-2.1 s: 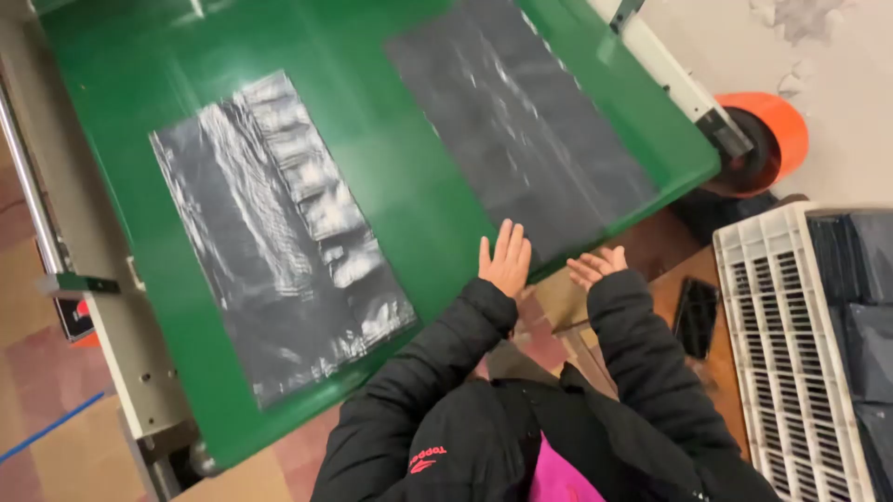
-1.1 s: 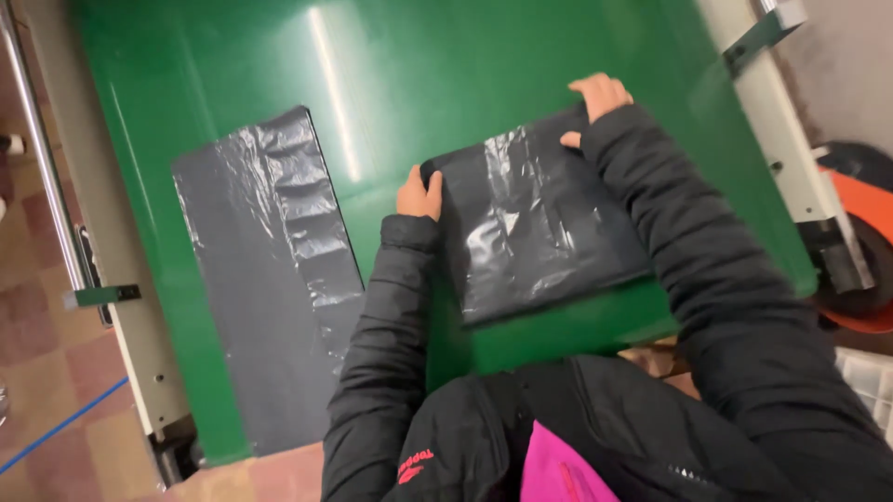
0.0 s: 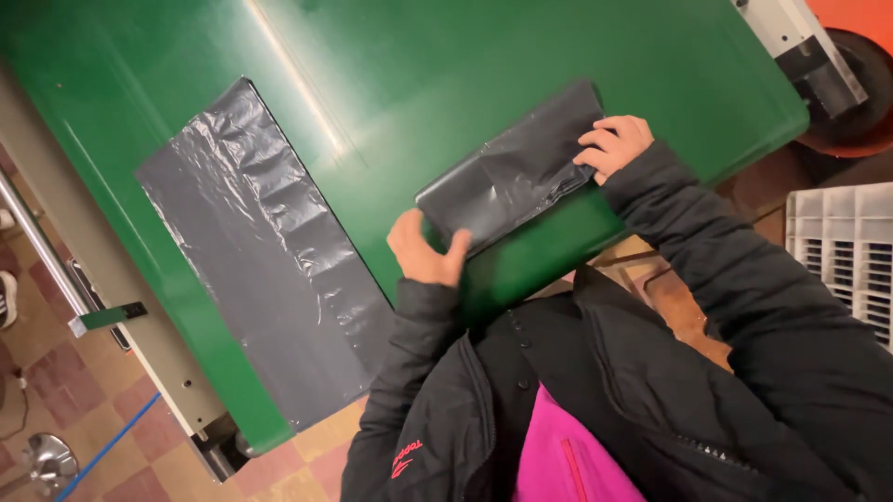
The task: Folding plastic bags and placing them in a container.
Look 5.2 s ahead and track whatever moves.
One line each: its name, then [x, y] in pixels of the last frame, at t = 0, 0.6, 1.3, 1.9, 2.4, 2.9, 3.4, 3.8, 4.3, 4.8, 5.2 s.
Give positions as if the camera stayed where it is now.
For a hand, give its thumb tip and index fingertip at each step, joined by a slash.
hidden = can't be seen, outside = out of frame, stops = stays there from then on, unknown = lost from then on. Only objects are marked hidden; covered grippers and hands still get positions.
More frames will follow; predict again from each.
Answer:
dark gray plastic bag: [513, 170] [541, 184] [562, 171] [562, 171] [562, 171] [562, 171] [562, 171] [562, 171] [562, 171] [562, 171] hidden
dark gray plastic bag: [268, 254] [268, 254] [268, 254] [328, 286] [359, 262] [340, 268] [341, 282] [321, 298] [412, 241] [456, 248] [580, 165]
left hand: [452, 228]/[423, 209] [501, 170]/[516, 209] [441, 385]/[390, 336] [352, 434]/[352, 422] [231, 264]/[226, 261] [266, 277]/[268, 264] [241, 318]/[270, 303] [291, 388]/[269, 378] [351, 266]/[352, 246] [418, 256]/[404, 248] [570, 150]/[547, 148]
right hand: [596, 167]/[581, 160] [557, 238]/[546, 225] [485, 334]/[475, 296] [451, 347]/[436, 346] [333, 205]/[341, 193] [327, 206]/[321, 187] [349, 298]/[331, 302] [359, 310]/[345, 307] [404, 302]/[395, 284] [485, 260]/[511, 237] [622, 160]/[655, 134]

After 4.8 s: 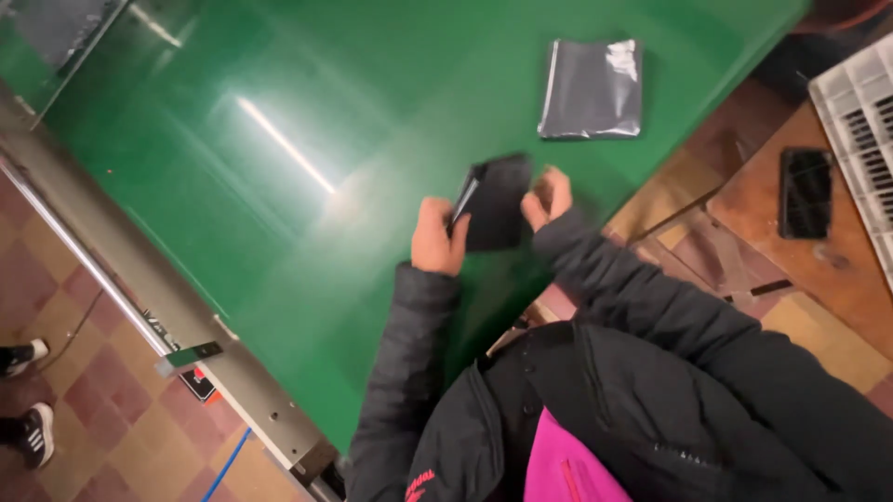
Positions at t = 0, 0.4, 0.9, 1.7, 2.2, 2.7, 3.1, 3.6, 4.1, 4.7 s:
dark gray plastic bag: [494, 205] [605, 81] [602, 103] outside hidden hidden hidden hidden hidden hidden
dark gray plastic bag: hidden hidden hidden hidden hidden hidden outside outside [683, 33] [661, 13]
left hand: [464, 208]/[449, 205] [579, 72]/[556, 79] [579, 90]/[578, 67] [889, 166]/outside [808, 234]/[803, 210] [669, 279]/[656, 293] [669, 263]/[648, 250] [657, 231]/[644, 188] [682, 149]/[679, 138] [517, 60]/[511, 52]
right hand: [527, 200]/[546, 170] [633, 63]/[659, 25] [651, 71]/outside outside outside [797, 87]/[833, 38] [768, 111]/[792, 78] [722, 93]/[730, 78] [768, 93]/[759, 88] outside

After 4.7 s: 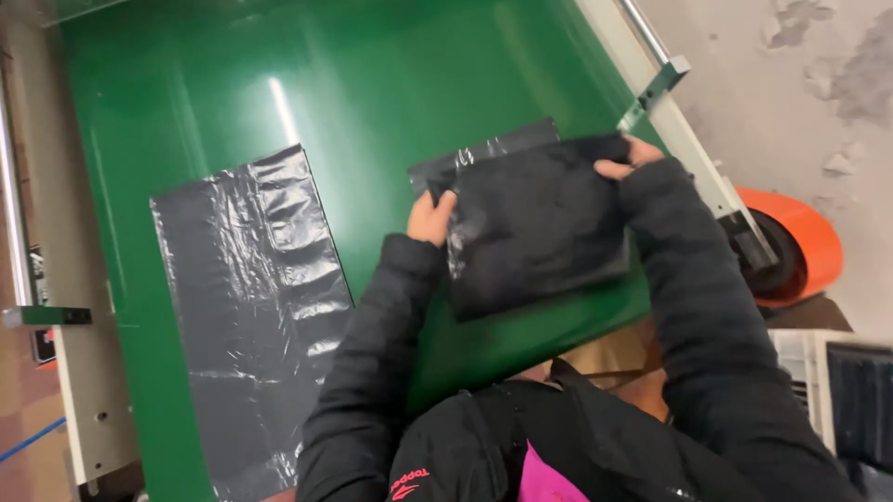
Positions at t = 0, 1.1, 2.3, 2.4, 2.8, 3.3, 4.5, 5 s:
dark gray plastic bag: [533, 223] [550, 202] [532, 248] [537, 250] [588, 222] stops
dark gray plastic bag: [258, 328] [258, 328] [258, 328] [258, 328] [258, 328] [272, 298] [306, 258] [297, 317]
left hand: [449, 192]/[451, 183] [409, 219]/[465, 219] [503, 236]/[486, 238] [505, 235]/[487, 239] [426, 409]/[395, 359] [262, 429]/[256, 418] [231, 241]/[286, 242] [258, 368]/[216, 336]
right hand: [600, 165]/[599, 139] [606, 216]/[603, 210] [554, 271]/[545, 267] [556, 269]/[546, 262] [456, 381]/[451, 342] [409, 368]/[391, 360] [335, 200]/[327, 180] [390, 319]/[374, 314]

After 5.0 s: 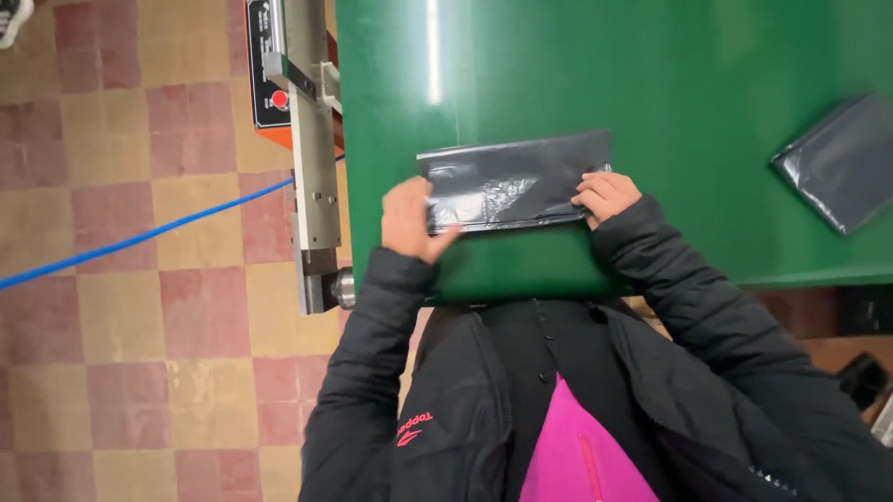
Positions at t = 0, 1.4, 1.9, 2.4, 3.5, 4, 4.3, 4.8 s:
dark gray plastic bag: [513, 183] outside [869, 172] outside outside hidden hidden hidden
left hand: [455, 225]/[428, 184] [885, 128]/[857, 122] [878, 160]/[868, 130] outside outside [739, 355]/[752, 320] [701, 259]/[701, 229] [721, 205]/[735, 152]
right hand: [591, 210]/[578, 200] outside [892, 195]/outside outside outside outside [776, 196]/[789, 183] [815, 178]/[809, 179]

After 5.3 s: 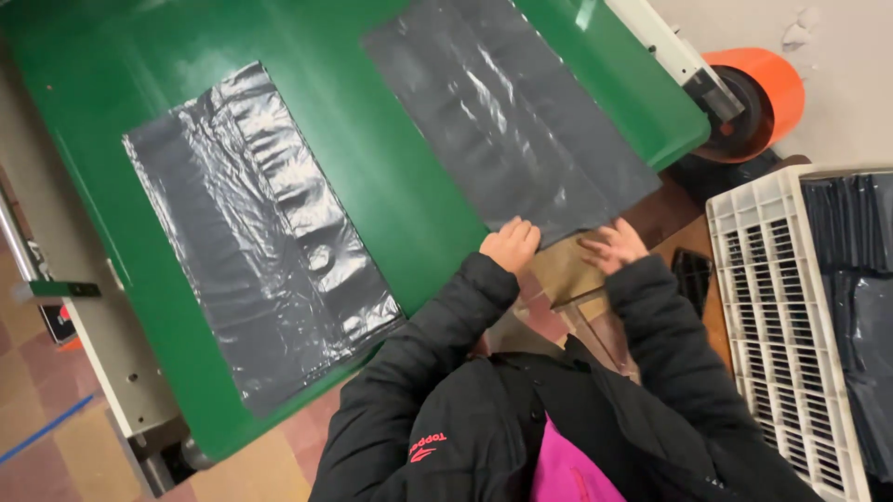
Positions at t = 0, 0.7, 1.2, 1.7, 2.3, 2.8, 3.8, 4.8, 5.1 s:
dark gray plastic bag: [509, 119] [487, 140] [498, 101] [515, 117] [541, 133] [531, 180] [540, 164] stops
dark gray plastic bag: [261, 237] [261, 237] [261, 237] [261, 237] [261, 237] [261, 237] [249, 258] [305, 200] [295, 189]
left hand: [529, 246]/[533, 230] [393, 132]/[389, 124] [423, 123]/[404, 110] [379, 159]/[436, 149] [484, 219]/[478, 216] [494, 174]/[476, 179] [328, 341]/[314, 329] [212, 169]/[198, 171] [290, 180]/[271, 165]
right hand: [618, 228]/[604, 211] [520, 94]/[527, 67] [498, 79]/[502, 62] [563, 135]/[559, 132] [519, 210]/[507, 185] [549, 201]/[542, 205] [371, 322]/[344, 301] [316, 126]/[311, 90] [319, 135]/[316, 113]

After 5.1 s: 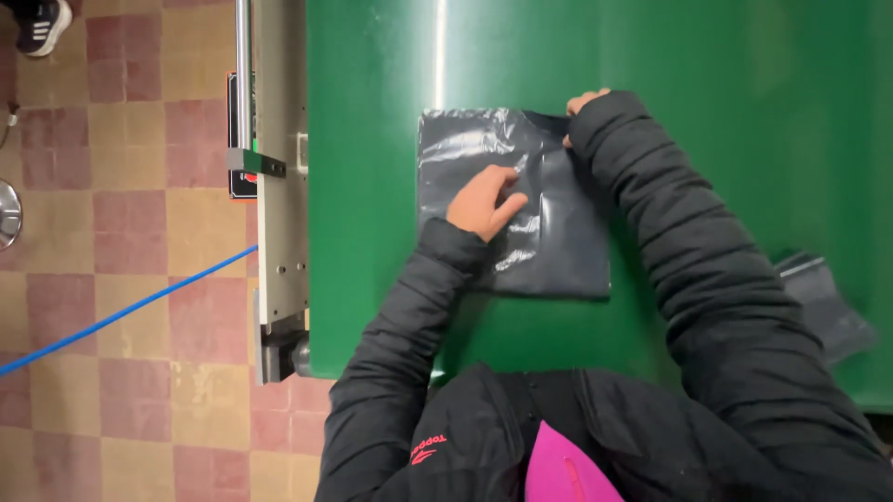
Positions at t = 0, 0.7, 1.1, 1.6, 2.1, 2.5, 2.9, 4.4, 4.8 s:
dark gray plastic bag: [516, 204] [517, 272] [582, 280] [607, 270] [774, 321] [832, 294] [798, 306] hidden hidden
left hand: [522, 201]/[510, 177] [455, 300]/[434, 266] [521, 316]/[523, 308] [585, 248]/[568, 230] [738, 292]/[750, 265] [800, 246]/[793, 223] [811, 284]/[809, 265] [714, 450]/[721, 437] [673, 448]/[674, 434]
right hand: [565, 147]/[573, 119] [583, 288]/[575, 284] [533, 329]/[517, 317] [591, 295]/[597, 280] [781, 316]/[840, 296] [838, 294]/outside [845, 334]/outside outside [770, 365]/[795, 338]

